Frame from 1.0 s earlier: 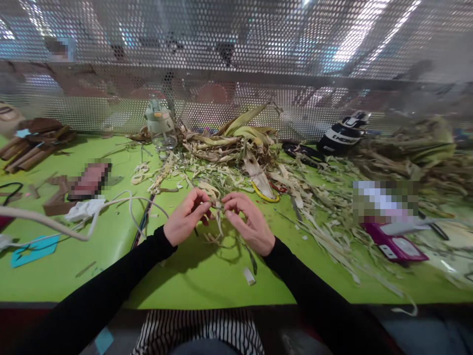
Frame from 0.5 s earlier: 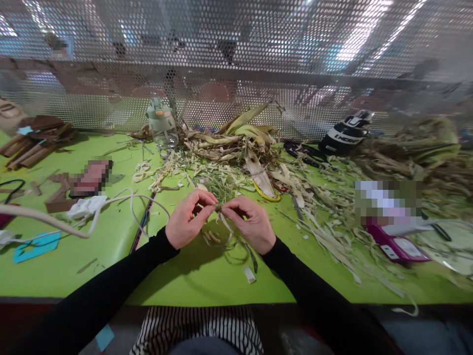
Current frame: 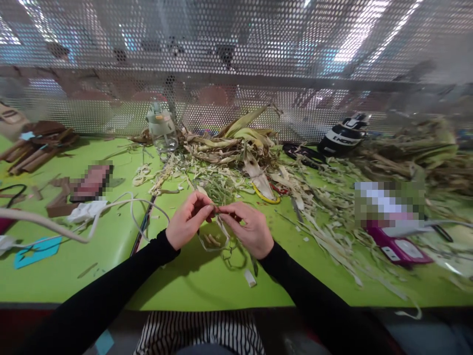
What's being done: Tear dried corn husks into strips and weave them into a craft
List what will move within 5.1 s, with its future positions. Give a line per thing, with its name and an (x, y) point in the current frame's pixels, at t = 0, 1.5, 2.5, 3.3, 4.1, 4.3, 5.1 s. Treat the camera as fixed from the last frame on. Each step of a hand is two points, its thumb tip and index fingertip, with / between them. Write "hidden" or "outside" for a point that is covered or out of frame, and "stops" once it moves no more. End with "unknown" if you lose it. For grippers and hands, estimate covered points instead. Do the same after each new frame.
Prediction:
tied corn husk bundle: (214, 208) (210, 217) (211, 215) (209, 219) (213, 205) stops
right hand: (221, 214)/(217, 210) (211, 225)/(215, 225) (215, 221)/(217, 225) (215, 238)/(221, 243) (221, 210)/(221, 214) (219, 215)/(223, 212) (214, 224)/(214, 227)

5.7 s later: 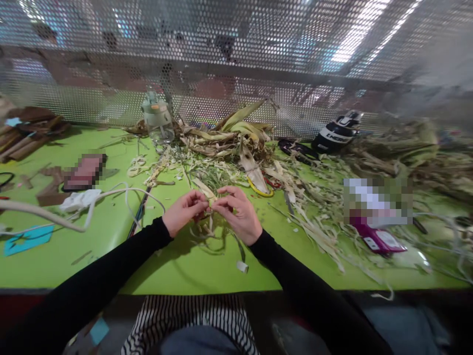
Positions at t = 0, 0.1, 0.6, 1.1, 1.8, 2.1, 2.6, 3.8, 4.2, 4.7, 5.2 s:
tied corn husk bundle: (207, 194) (205, 195) (205, 194) (207, 205) (204, 207) (206, 210) (203, 205) (204, 200) (202, 202) (203, 200) (200, 200)
left hand: (212, 203)/(205, 203) (214, 207)/(207, 206) (210, 206)/(211, 203) (209, 208)/(212, 201) (207, 209)/(208, 207) (208, 211)/(216, 206) (207, 210)/(207, 209) (209, 208)/(211, 205) (204, 203)/(205, 202) (204, 201)/(204, 202) (196, 196)/(197, 197)

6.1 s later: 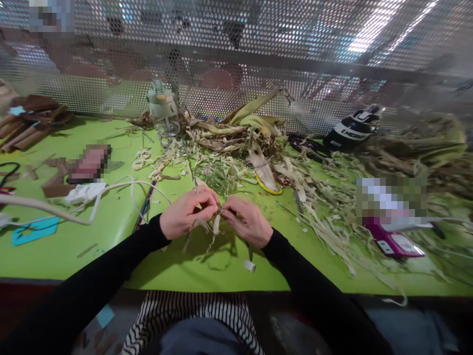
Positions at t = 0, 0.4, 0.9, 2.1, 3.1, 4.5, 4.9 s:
tied corn husk bundle: (214, 205) (212, 203) (209, 180) (227, 179) (241, 155) (230, 170) (232, 172)
left hand: (219, 209)/(213, 216) (222, 202)/(215, 212) (214, 178)/(209, 179) (210, 149)/(215, 150) (216, 175)/(217, 165) (225, 189)/(227, 197) (230, 190)/(227, 195)
right hand: (222, 211)/(225, 218) (227, 212)/(233, 223) (248, 178)/(250, 188) (225, 196)/(234, 201) (248, 177)/(242, 184) (224, 176)/(228, 177) (225, 177)/(233, 165)

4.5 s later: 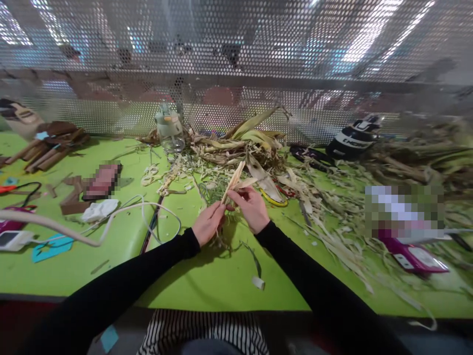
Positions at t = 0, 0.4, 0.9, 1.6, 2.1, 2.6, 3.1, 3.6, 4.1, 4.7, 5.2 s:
tied corn husk bundle: (233, 184) (235, 186) (220, 176) (162, 142) (178, 152) (234, 203) (235, 207) (224, 196) (216, 189) (244, 193) (181, 136)
red and yellow scissors: (276, 198) (276, 198) (276, 198) (276, 198) (276, 198) (276, 198) (276, 198) (270, 190) (280, 187) (303, 203) (323, 185)
broad pale corn husk piece: (265, 181) (265, 181) (265, 181) (265, 181) (265, 181) (263, 177) (283, 159) (273, 170) stops
left hand: (229, 203)/(231, 211) (234, 205)/(231, 209) (221, 189)/(222, 196) (176, 161)/(181, 165) (181, 166)/(184, 172) (230, 211)/(228, 225) (232, 215)/(229, 228) (224, 206)/(222, 216) (216, 199)/(216, 208) (231, 194)/(228, 197) (177, 144)/(176, 148)
right hand: (227, 190)/(231, 191) (229, 192)/(235, 180) (241, 184)/(243, 168) (323, 203)/(322, 203) (234, 205)/(234, 211) (251, 166)/(279, 142) (266, 145)/(274, 129) (273, 196)/(269, 183) (290, 190)/(277, 169) (303, 217)/(303, 190) (305, 193)/(314, 176)

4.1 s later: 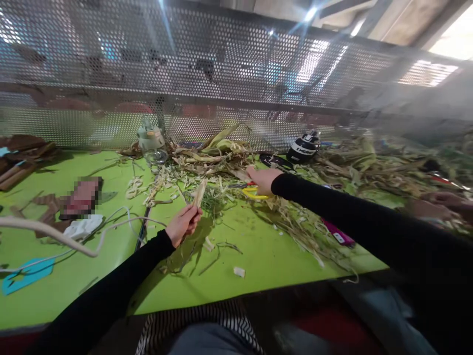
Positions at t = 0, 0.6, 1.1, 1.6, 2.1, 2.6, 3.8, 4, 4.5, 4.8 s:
tied corn husk bundle: (200, 195) (224, 197) (165, 150) (235, 151) (188, 154) (238, 179) (199, 177) (204, 180) (214, 187) (213, 193)
red and yellow scissors: (251, 189) (267, 201) (276, 186) (253, 186) (280, 176) (276, 166) (236, 203) (239, 202) (245, 211) (244, 215)
left hand: (201, 204)/(201, 212) (213, 198)/(211, 201) (162, 157)/(161, 161) (225, 161)/(227, 170) (184, 159)/(184, 163) (237, 195)/(235, 202) (197, 186)/(200, 195) unknown
right hand: (259, 191)/(249, 174) (269, 212)/(268, 191) (267, 193)/(274, 180) (239, 188)/(249, 170) (272, 177)/(276, 163) (263, 164)/(260, 157) (226, 213)/(240, 196) (224, 210)/(239, 193) (232, 221)/(242, 204) (231, 226)/(240, 208)

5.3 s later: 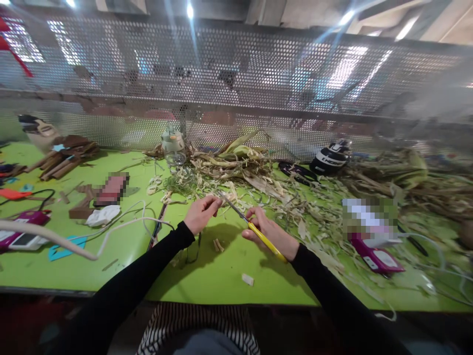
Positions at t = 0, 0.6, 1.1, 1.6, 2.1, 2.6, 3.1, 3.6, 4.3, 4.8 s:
tied corn husk bundle: (221, 198) (219, 195) (195, 186) (194, 174) (182, 170) (169, 187) (161, 186) (168, 192) (173, 196) (184, 206)
red and yellow scissors: (251, 226) (248, 224) (243, 214) (258, 219) (255, 225) (250, 238) (240, 243) (241, 238) (240, 240) (243, 229)
left hand: (221, 199)/(219, 210) (218, 196)/(218, 206) (197, 180)/(200, 184) (212, 191)/(218, 197) (203, 182)/(210, 186) (194, 178)/(201, 178) (186, 175)/(194, 173) (190, 179)/(198, 176) (195, 181)/(201, 177) (203, 187)/(210, 184)
right hand: (238, 232)/(247, 221) (236, 226)/(247, 222) (242, 221)/(243, 214) (226, 221)/(230, 218) (261, 231)/(266, 228) (251, 237)/(243, 246) (243, 247)/(238, 257) (241, 235)/(234, 248) (238, 248)/(236, 254) (244, 230)/(234, 239)

